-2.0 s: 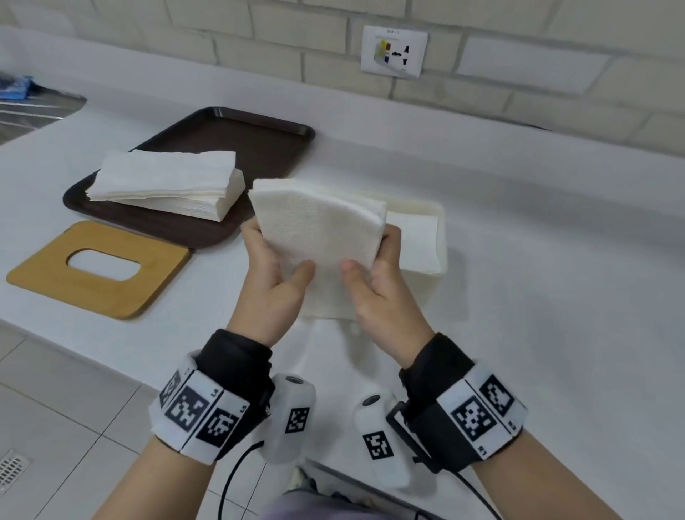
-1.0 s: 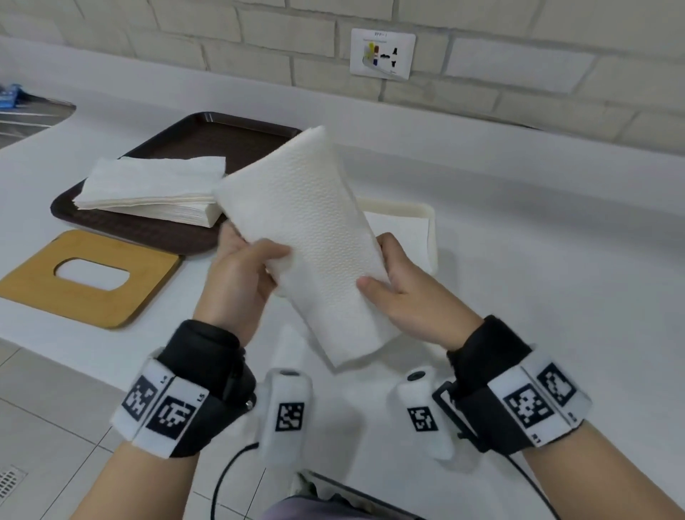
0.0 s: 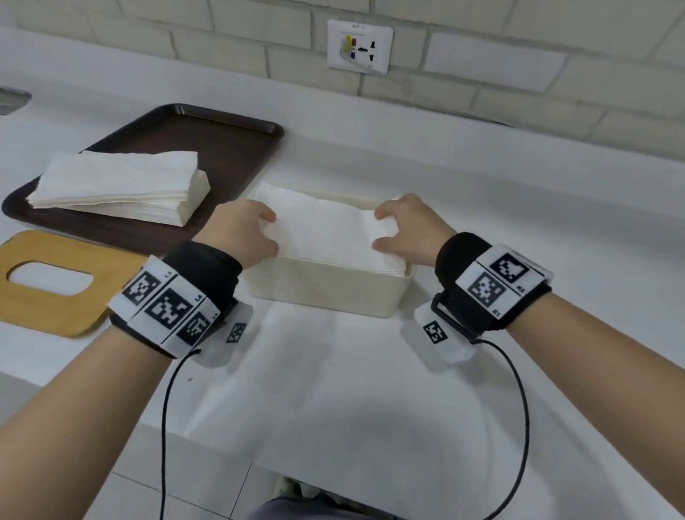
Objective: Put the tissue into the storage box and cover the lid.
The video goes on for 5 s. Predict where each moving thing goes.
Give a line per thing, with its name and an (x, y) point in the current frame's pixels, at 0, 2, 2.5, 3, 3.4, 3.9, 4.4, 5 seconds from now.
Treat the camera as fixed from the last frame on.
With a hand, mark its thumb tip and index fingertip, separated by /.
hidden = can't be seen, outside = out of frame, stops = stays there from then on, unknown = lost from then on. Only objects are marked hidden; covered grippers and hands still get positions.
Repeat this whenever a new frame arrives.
bunch of white folded tissues: (324, 229) hidden hidden hidden (385, 231) stops
bunch of white folded tissues: (118, 177) hidden hidden (80, 132) (97, 128) (215, 200) (291, 256) (284, 239)

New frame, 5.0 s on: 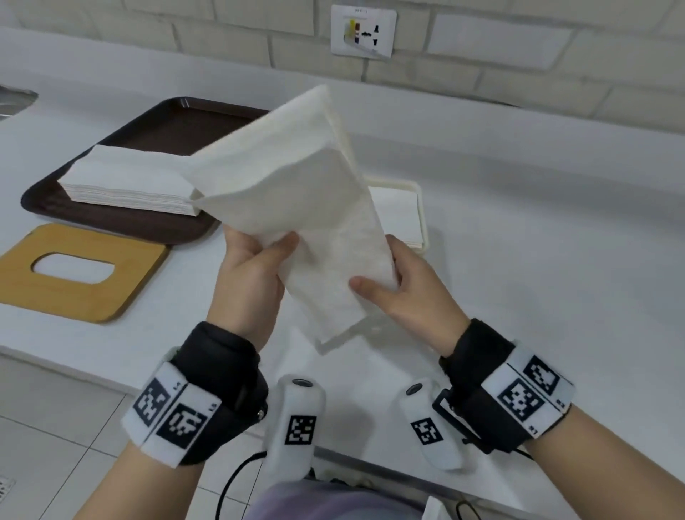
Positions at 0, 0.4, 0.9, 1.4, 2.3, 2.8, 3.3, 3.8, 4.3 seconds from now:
bunch of white folded tissues: (305, 214) (336, 155) (345, 206) (341, 206) (341, 210) (341, 209) (341, 210) (337, 206) (335, 205)
left hand: (299, 237)/(277, 195) (270, 162)/(208, 97) (289, 208)/(289, 186) (298, 205)/(304, 189) (313, 193)/(327, 162) (314, 195)/(321, 173) (316, 189)/(329, 171) (303, 207)/(310, 205) (305, 211)/(322, 192)
right hand: (345, 275)/(353, 250) (406, 161)/(429, 124) (398, 187)/(387, 163) (370, 223)/(362, 203) (359, 211)/(363, 179) (359, 209)/(357, 174) (367, 171)/(360, 175) (386, 198)/(374, 204) (391, 219)/(331, 196)

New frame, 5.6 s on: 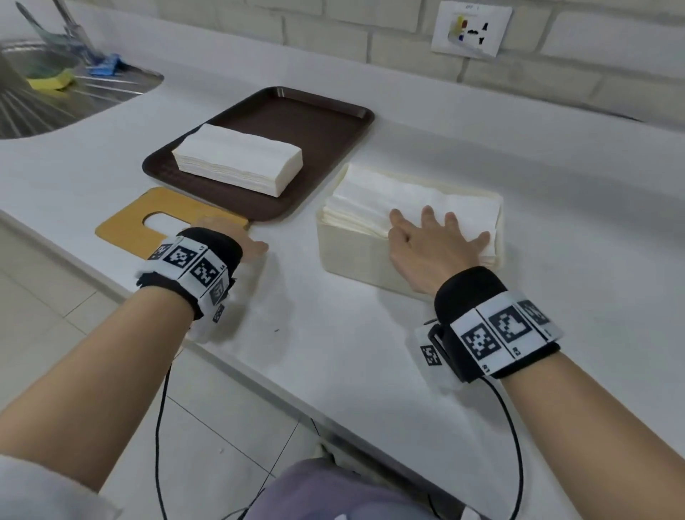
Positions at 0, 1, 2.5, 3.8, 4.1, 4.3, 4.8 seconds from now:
bunch of white folded tissues: (411, 210) (416, 205) (506, 248) (506, 248) (506, 248) (506, 248) (488, 246)
wooden lid with oval slot: (169, 225) (166, 189) (411, 197) (524, 249) (521, 251) (515, 252) (505, 251)
left hand: (266, 242)/(227, 243) (283, 154)/(242, 152) (358, 256)/(387, 158) (455, 286)/(451, 190) (475, 309)/(500, 207) (472, 300)/(496, 203) (468, 301)/(493, 206)
right hand: (401, 231)/(392, 212) (400, 227)/(388, 208) (480, 220)/(482, 206) (547, 330)/(561, 229) (546, 273)/(533, 242) (513, 246)/(493, 234) (494, 251)/(486, 250)

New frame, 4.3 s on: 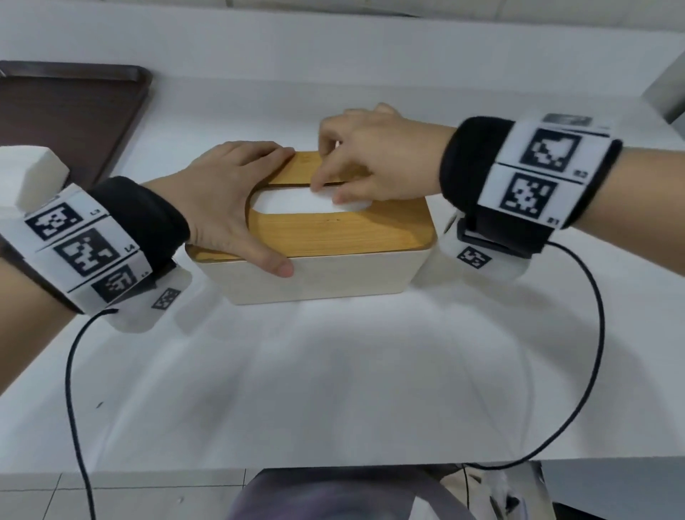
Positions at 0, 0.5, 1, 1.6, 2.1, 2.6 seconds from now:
bunch of white folded tissues: (306, 201) (297, 202) (299, 201) (300, 194) (303, 183) (310, 184)
left hand: (290, 275)/(296, 148) (289, 277)/(295, 151) (287, 276)/(295, 152) (287, 279)/(299, 155) (287, 282)/(301, 160) (275, 168)/(271, 173)
right hand: (318, 194)/(301, 186) (310, 204)/(306, 204) (312, 177)/(315, 186) (306, 170)/(301, 164) (310, 168)/(318, 145) (353, 185)/(361, 188)

